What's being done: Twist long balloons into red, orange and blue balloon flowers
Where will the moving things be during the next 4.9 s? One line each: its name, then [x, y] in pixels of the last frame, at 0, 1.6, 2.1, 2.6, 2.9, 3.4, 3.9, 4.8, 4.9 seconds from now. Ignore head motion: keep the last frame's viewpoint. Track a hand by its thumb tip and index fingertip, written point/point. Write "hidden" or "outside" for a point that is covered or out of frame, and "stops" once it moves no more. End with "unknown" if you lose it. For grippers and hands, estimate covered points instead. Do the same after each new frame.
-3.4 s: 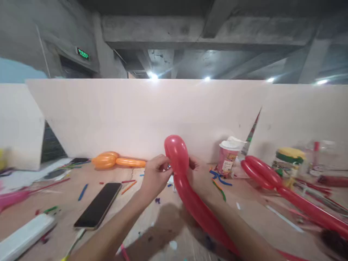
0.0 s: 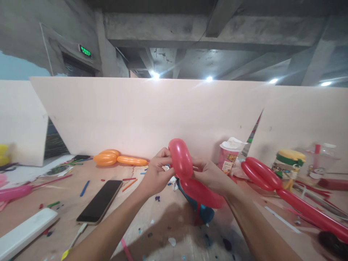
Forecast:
long red balloon: [189, 181] [184, 175] [188, 181] [176, 157] [175, 168] [175, 179] [173, 183] stops
left hand: [182, 166]/[187, 167] [175, 172]/[174, 157] [174, 177]/[180, 165] [158, 144]/[163, 142] [169, 150]/[169, 155] [164, 156]/[161, 166] [165, 157]/[160, 171] [166, 162]/[161, 175] [166, 162]/[162, 175]
right hand: [182, 172]/[177, 176] [183, 170]/[180, 168] [181, 184]/[175, 176] [180, 173]/[177, 160] [176, 179]/[178, 171] [180, 185]/[179, 182] [183, 187]/[180, 186] stops

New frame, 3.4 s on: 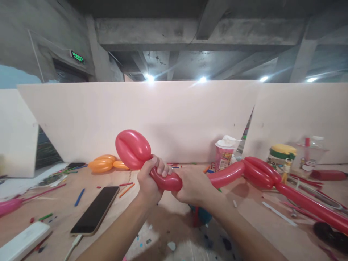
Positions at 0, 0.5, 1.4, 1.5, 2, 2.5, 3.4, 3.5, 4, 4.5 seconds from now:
long red balloon: [171, 181] [170, 186] [171, 186] [171, 186] [173, 169] [172, 179] [170, 184] [170, 184] [169, 185] [169, 187]
left hand: [158, 158]/[156, 169] [160, 160]/[155, 174] [161, 164]/[157, 178] [161, 165]/[157, 179] [145, 147]/[149, 150] [152, 160]/[151, 169] [154, 163]/[151, 174] [155, 163]/[151, 174] [156, 164]/[152, 176] [158, 166]/[154, 177]
right hand: [177, 187]/[176, 184] [179, 189]/[177, 188] [181, 191]/[178, 188] [181, 189]/[179, 188] [182, 178]/[181, 172] [183, 185]/[180, 182] [180, 187]/[178, 187] [179, 187]/[178, 187] [176, 189]/[175, 188] [176, 190]/[176, 189]

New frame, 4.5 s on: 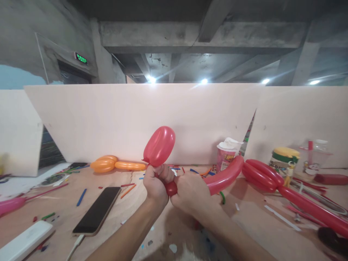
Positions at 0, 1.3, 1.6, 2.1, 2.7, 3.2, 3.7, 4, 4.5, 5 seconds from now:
long red balloon: [171, 188] [172, 180] [173, 172] [178, 183] [175, 183] [177, 180] [173, 183] [173, 160] [191, 155] [191, 153]
left hand: [161, 166]/[156, 178] [149, 156]/[143, 169] [149, 150]/[151, 154] [165, 162]/[163, 165] [172, 162]/[169, 171] [165, 156]/[162, 163] [164, 161]/[161, 165] [142, 142]/[142, 147] [155, 148]/[155, 152] [171, 154]/[171, 164]
right hand: [179, 191]/[178, 190] [180, 185]/[180, 182] [182, 178]/[181, 175] [177, 204]/[184, 191] [184, 193]/[185, 196] [181, 192]/[182, 190] [182, 194]/[182, 193] [174, 176]/[174, 167] [187, 154]/[184, 158] [185, 156]/[184, 155]

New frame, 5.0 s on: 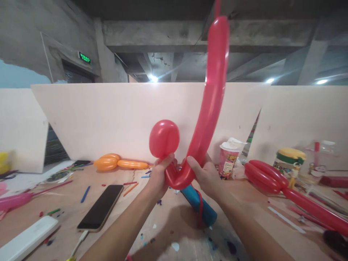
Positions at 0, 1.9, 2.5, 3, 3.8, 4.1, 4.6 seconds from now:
long red balloon: [195, 152] [181, 154] [183, 153] [195, 147] [198, 164] [187, 164] [186, 162]
left hand: [174, 153]/[174, 163] [181, 168]/[185, 166] [186, 168]/[187, 164] [182, 176]/[180, 175] [179, 189]/[184, 193] [178, 183]/[185, 187] [185, 178]/[188, 172]

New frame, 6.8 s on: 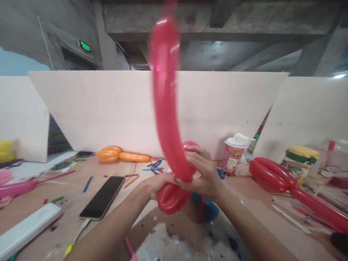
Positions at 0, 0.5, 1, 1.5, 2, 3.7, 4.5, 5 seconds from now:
long red balloon: [175, 152] [181, 168] [189, 168] [192, 172] [193, 170] [206, 149] [201, 145] [173, 140]
right hand: [178, 178]/[178, 163] [180, 183]/[182, 169] [182, 175]/[182, 162] [192, 154]/[191, 160] unknown

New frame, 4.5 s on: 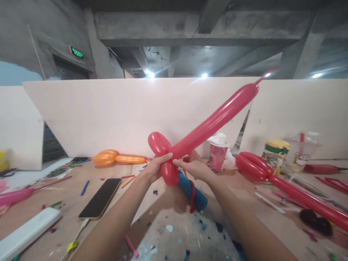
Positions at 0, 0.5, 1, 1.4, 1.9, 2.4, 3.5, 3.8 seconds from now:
long red balloon: [188, 144] [165, 141] [174, 148] [179, 145] [153, 132] [148, 131] [176, 144] [176, 147]
pink paper drink cup: [217, 155] [218, 156] [219, 152] [195, 152] [188, 155] [210, 150] stops
left hand: [172, 154]/[177, 154] [159, 148]/[162, 151] [166, 155]/[165, 154] [171, 152]/[170, 151] [146, 138]/[148, 138] [142, 137]/[145, 137] [160, 146]/[162, 145] [160, 147]/[162, 147]
right hand: [177, 159]/[180, 150] [212, 161]/[226, 153] [214, 156]/[230, 151] [193, 156]/[204, 145] [192, 160]/[194, 150] [211, 155]/[221, 152] [171, 146]/[170, 146] [173, 147]/[171, 149]

